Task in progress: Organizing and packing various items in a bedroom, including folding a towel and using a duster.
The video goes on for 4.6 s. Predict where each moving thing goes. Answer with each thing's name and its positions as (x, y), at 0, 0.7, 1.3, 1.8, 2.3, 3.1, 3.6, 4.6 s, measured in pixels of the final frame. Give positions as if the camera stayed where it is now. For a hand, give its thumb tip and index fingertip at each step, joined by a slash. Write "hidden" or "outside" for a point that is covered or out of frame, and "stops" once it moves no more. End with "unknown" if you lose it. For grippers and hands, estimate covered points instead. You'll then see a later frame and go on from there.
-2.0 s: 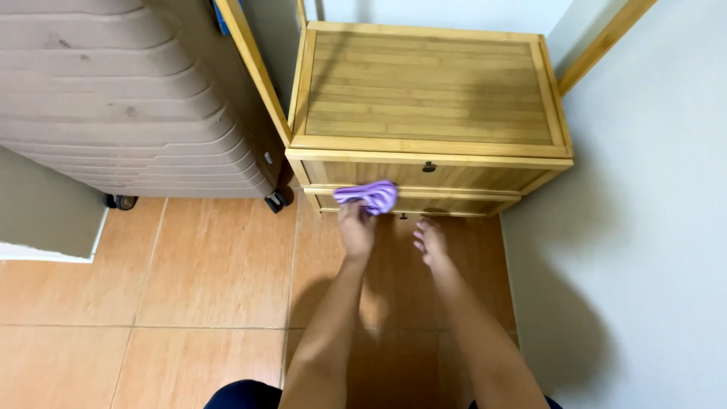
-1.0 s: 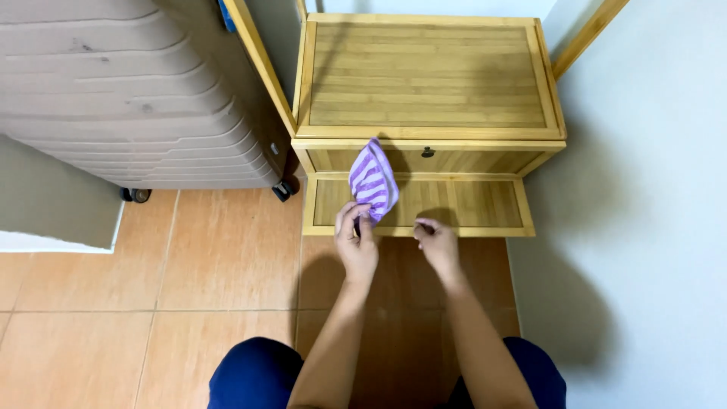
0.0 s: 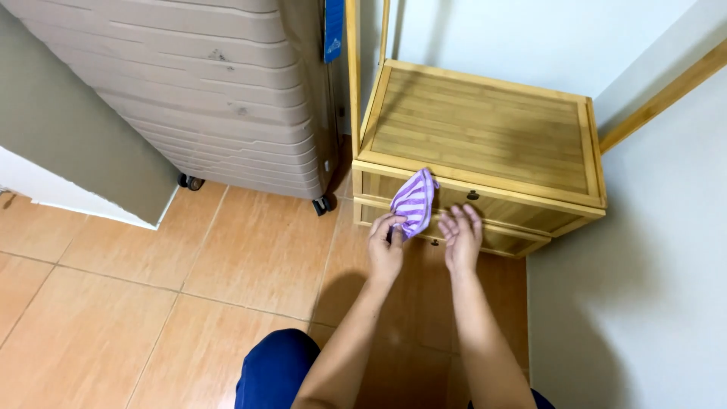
purple striped cloth: (413, 202) (181, 74) hidden hidden hidden hidden hidden hidden
left hand: (399, 227)/(404, 219) outside unknown
right hand: (456, 216)/(458, 206) (247, 107)/(262, 51) unknown

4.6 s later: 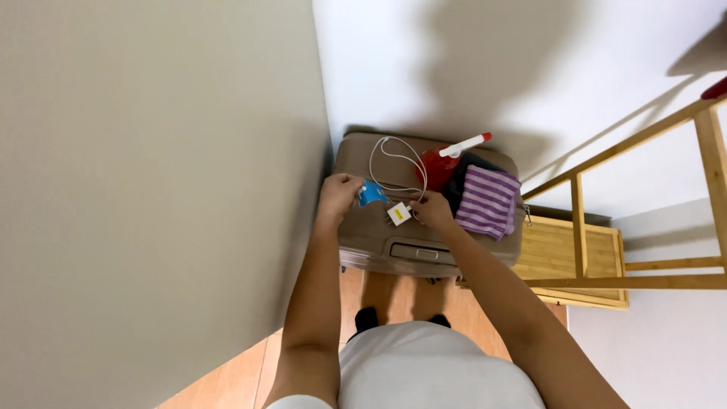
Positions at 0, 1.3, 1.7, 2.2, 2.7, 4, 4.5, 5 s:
white charger with cable: (399, 214) (393, 202) (388, 232) (388, 232) hidden hidden hidden hidden
flat blue packet: (370, 193) (356, 198) (356, 198) (356, 198) hidden hidden hidden hidden
left hand: (357, 178)/(355, 182) (382, 209)/(376, 206) (397, 292)/(394, 283) outside outside outside outside outside
right hand: (410, 202)/(411, 198) (412, 212)/(412, 202) (409, 275)/(404, 266) outside outside outside outside outside

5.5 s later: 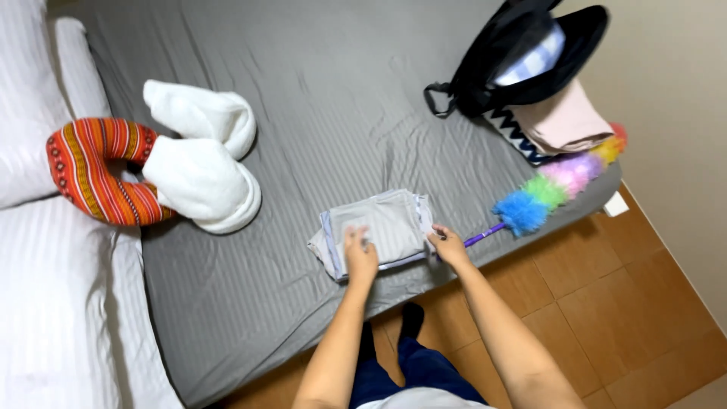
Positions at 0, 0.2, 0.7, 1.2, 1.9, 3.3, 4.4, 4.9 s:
black backpack: (523, 59) (523, 59) (523, 59) (523, 59) (546, 38) (472, 85) (484, 112) (475, 127)
left hand: (363, 243)/(354, 225) (385, 229)/(393, 217) (445, 219)/(444, 206) (496, 93)/(490, 86) (493, 32)/(483, 40) (521, 112)/(509, 108) (498, 104)/(503, 76) (516, 96)/(511, 98)
right hand: (430, 229)/(438, 222) (437, 230)/(439, 221) (493, 236)/(486, 228) (550, 109)/(537, 123) (554, 56)/(549, 77) (493, 77)/(491, 69) (521, 84)/(516, 90) (527, 102)/(527, 87)

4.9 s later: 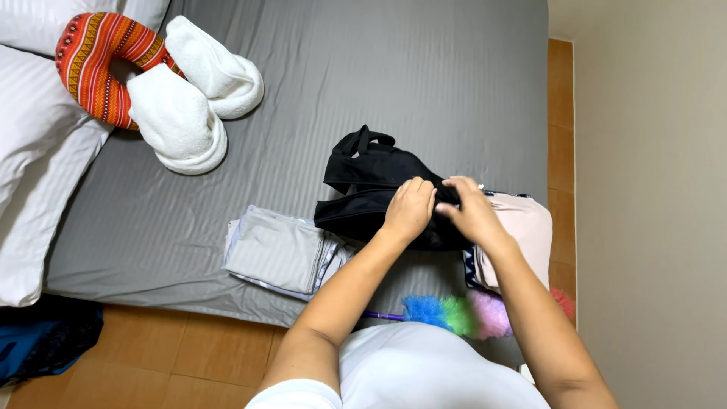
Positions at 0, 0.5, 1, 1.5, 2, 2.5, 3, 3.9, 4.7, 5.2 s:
black backpack: (384, 195) (386, 198) (432, 204) (424, 205) (411, 193) (411, 182) (384, 182) outside outside outside
left hand: (435, 193)/(431, 193) (419, 183)/(414, 180) (388, 165)/(385, 163) (409, 164)/(406, 161) (367, 154)/(362, 155) (397, 174)/(393, 153) (361, 165)/(345, 167) outside outside outside
right hand: (440, 199)/(444, 188) (431, 196)/(437, 190) (479, 200)/(484, 182) (418, 183)/(429, 183) (434, 177)/(441, 177) (451, 204)/(471, 187) (438, 181)/(438, 186) (43, 363)/(56, 350) outside outside

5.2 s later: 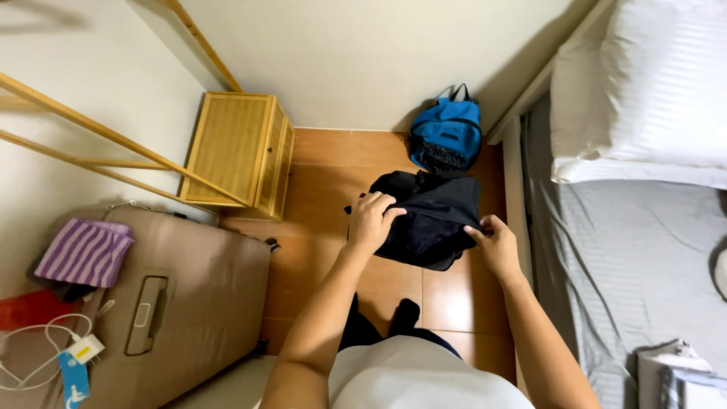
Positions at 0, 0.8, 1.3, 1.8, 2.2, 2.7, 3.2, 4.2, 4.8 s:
black backpack: (427, 219) (334, 177) (346, 168) (369, 143) (324, 115) (231, 66) (195, 32) (220, 44) (220, 44)
left hand: (405, 207)/(393, 204) (321, 162)/(309, 156) (333, 158)/(323, 151) (341, 140)/(330, 141) (301, 126)/(291, 132) (208, 75)/(202, 84) (173, 46)/(165, 54) (255, 60)/(251, 59) (380, 29)/(376, 28)
right hand: (467, 226)/(480, 229) (394, 187)/(405, 188) (404, 172)/(414, 170) (411, 141)/(420, 135) (358, 99)/(364, 95) (263, 51)/(267, 48) (217, 24)/(222, 22) (283, 66)/(279, 59) (413, 63)/(416, 54)

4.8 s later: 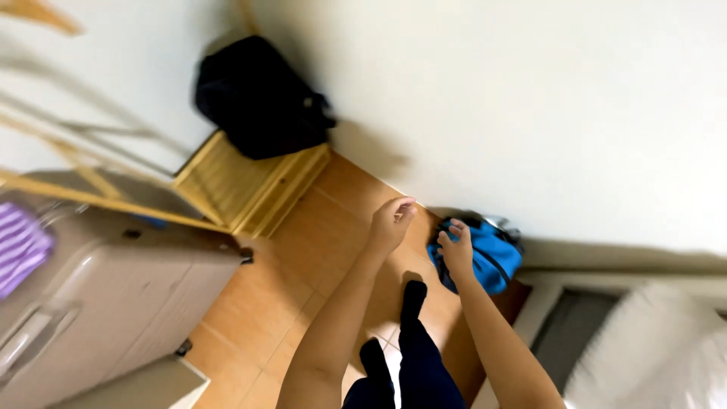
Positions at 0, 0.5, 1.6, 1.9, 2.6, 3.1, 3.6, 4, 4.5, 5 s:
blue backpack: (479, 256) (479, 256) (472, 275) (426, 278) (226, 225) (184, 180) (152, 143) (142, 148) (115, 179) (115, 179)
left hand: (414, 209)/(414, 200) (516, 247)/(514, 236) (481, 278)/(479, 267) (436, 300)/(437, 260) (178, 202)/(167, 202) (76, 162)/(76, 178) (63, 122)/(76, 139) (120, 157)/(70, 157) (119, 322)/(116, 329) outside
right hand: (441, 233)/(454, 222) (526, 259)/(532, 254) (493, 260)/(496, 267) (453, 259)/(459, 262) (144, 137)/(168, 157) (142, 140)/(146, 108) (106, 89)/(108, 85) (142, 125)/(121, 114) (153, 292)/(135, 298) outside

